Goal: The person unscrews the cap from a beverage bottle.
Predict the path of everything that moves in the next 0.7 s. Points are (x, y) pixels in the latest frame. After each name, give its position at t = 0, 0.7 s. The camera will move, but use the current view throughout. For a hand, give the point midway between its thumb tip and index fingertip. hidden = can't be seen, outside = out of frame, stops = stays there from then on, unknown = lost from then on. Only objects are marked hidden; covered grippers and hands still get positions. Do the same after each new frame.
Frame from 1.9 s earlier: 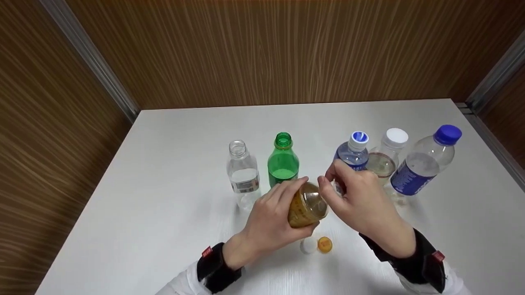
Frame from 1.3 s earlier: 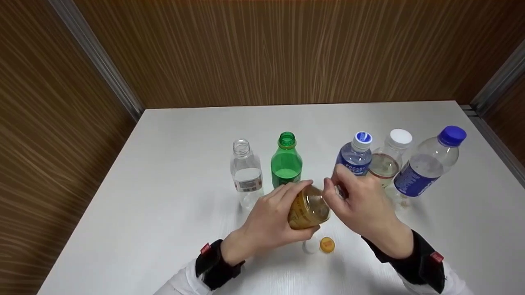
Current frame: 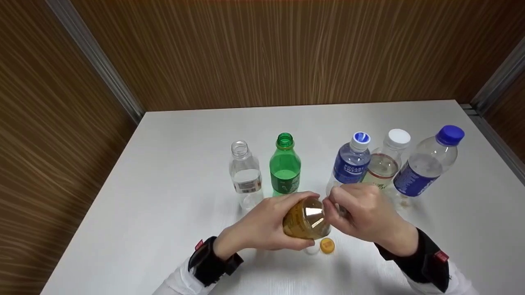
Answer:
white bottle cap with printed code: (337, 208) (338, 197)

